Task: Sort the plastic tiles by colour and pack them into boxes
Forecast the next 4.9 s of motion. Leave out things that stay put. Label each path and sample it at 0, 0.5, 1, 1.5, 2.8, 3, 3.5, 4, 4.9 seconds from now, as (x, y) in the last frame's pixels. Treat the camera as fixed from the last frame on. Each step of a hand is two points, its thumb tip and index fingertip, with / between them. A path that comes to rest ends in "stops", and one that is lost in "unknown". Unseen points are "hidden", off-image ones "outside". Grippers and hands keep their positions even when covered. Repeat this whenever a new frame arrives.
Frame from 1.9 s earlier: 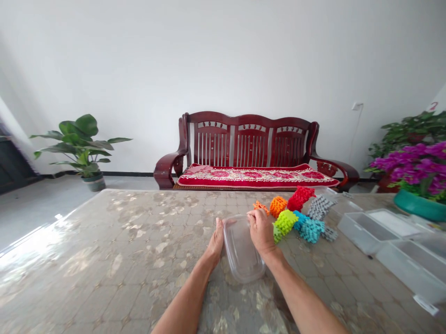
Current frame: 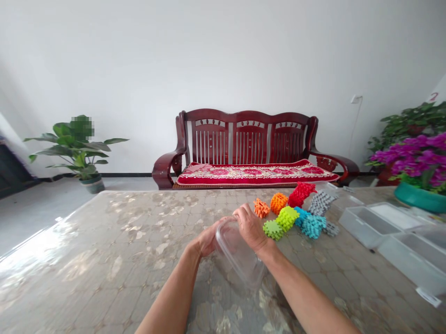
clear plastic box: (234, 244) (232, 245) (231, 242) (233, 233) (237, 230) stops
clear plastic lid: (241, 252) (239, 257) (241, 263) (325, 252) (354, 280) stops
stack of green gear tiles: (272, 228) (272, 228) (272, 228) (272, 228) (272, 228) (272, 229) (262, 217) (237, 222) (237, 222)
left hand: (231, 221)/(239, 219) (230, 221)/(237, 228) (231, 238)/(235, 234) (218, 229)/(219, 220) (220, 228)/(215, 222) (219, 228)/(216, 222) (221, 227)/(219, 221) stops
right hand: (239, 215)/(234, 217) (235, 218)/(231, 222) (233, 222)/(227, 226) (350, 226)/(345, 225) (275, 234)/(275, 224) (275, 236)/(275, 222) (260, 224)/(261, 208) (252, 219)/(248, 204) (275, 238)/(271, 228)

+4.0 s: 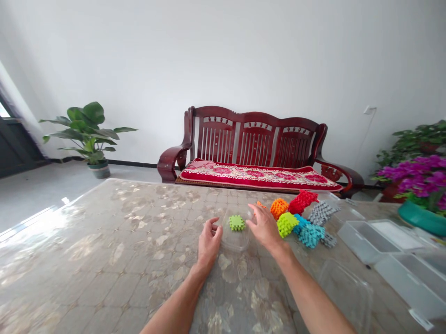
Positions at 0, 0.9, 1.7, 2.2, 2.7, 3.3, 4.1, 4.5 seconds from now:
stack of flat green tiles: hidden (266, 235) (232, 237) stops
stack of lime square tiles: (288, 222) (288, 222) (288, 222) (288, 222) (286, 220) (285, 220) (240, 217) (234, 224)
right hand: (251, 221)/(248, 206) (271, 242)/(269, 232) (243, 232)/(239, 217) (291, 222)/(297, 207) (284, 224)/(288, 207) (286, 224)/(289, 207) (241, 225)/(238, 206) (236, 240)/(231, 216)

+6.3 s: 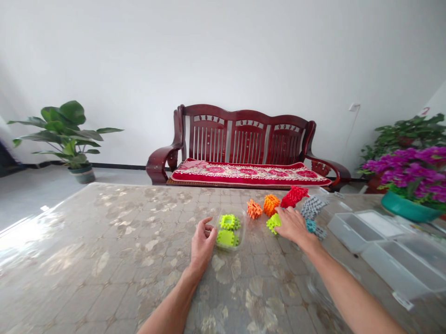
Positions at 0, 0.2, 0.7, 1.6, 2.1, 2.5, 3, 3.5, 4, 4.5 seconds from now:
stack of lime square tiles: (275, 221) (274, 221) (268, 215) (227, 220) (228, 221) (228, 221) (228, 221) (228, 221) (228, 221) hidden
stack of lime square tiles: hidden hidden hidden (274, 224) (274, 224) (272, 222) (271, 224) (244, 223) (236, 224) (235, 225)
right hand: (278, 227)/(277, 214) (278, 227)/(276, 214) (267, 223)/(264, 207) (230, 231)/(226, 210) (276, 223)/(275, 213) (274, 230)/(275, 221) (275, 230)/(275, 223) (248, 233)/(243, 212) (243, 231)/(240, 209) (244, 223)/(239, 212)

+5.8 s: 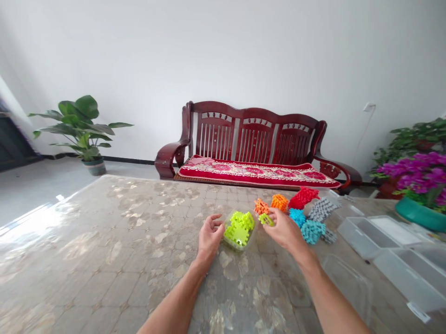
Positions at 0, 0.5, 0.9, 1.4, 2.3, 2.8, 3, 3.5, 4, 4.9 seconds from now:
small bunch of lime tiles: (265, 219) (248, 224) (249, 224) hidden hidden hidden hidden hidden hidden hidden
right hand: (265, 225)/(266, 212) (250, 224)/(244, 220) (253, 225)/(246, 220) (246, 239)/(243, 244) (345, 269)/(341, 263) (304, 246)/(298, 240) (267, 231)/(260, 228) (236, 226)/(233, 226) (236, 220)/(234, 221) (245, 236)/(240, 233)

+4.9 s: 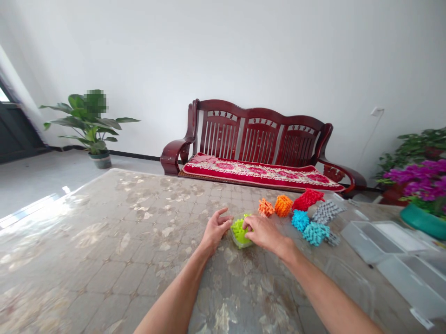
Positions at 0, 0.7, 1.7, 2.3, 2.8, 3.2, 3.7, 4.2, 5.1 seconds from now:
stack of lime square tiles: (243, 226) (247, 227) (250, 227) (249, 226) (251, 226) (252, 225) (256, 222) (252, 226) (252, 227)
left hand: (234, 220)/(228, 210) (234, 220)/(228, 210) (234, 221)/(228, 210) (236, 223)/(229, 210) (239, 229)/(232, 212) stops
right hand: (250, 234)/(245, 231) (247, 217)/(244, 214) (258, 221)/(253, 221) (260, 224)/(255, 225) (265, 225)/(257, 222) (267, 221)/(260, 221) (265, 212)/(261, 211) (262, 218)/(262, 221) (305, 239)/(302, 239)

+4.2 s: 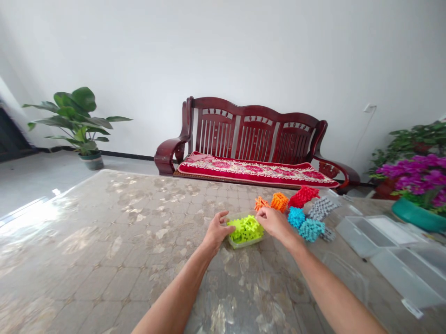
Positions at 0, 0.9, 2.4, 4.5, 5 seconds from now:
clear plastic lid: (345, 279) (345, 279) (251, 227) (247, 228) (246, 230)
left hand: (237, 228)/(229, 213) (238, 227)/(230, 215) (222, 222)/(225, 217) (226, 220)/(231, 214) (231, 216)/(233, 223)
right hand: (259, 216)/(258, 219) (301, 237)/(298, 236) (253, 233)/(247, 233) (261, 214)/(256, 218) (260, 215)/(256, 222)

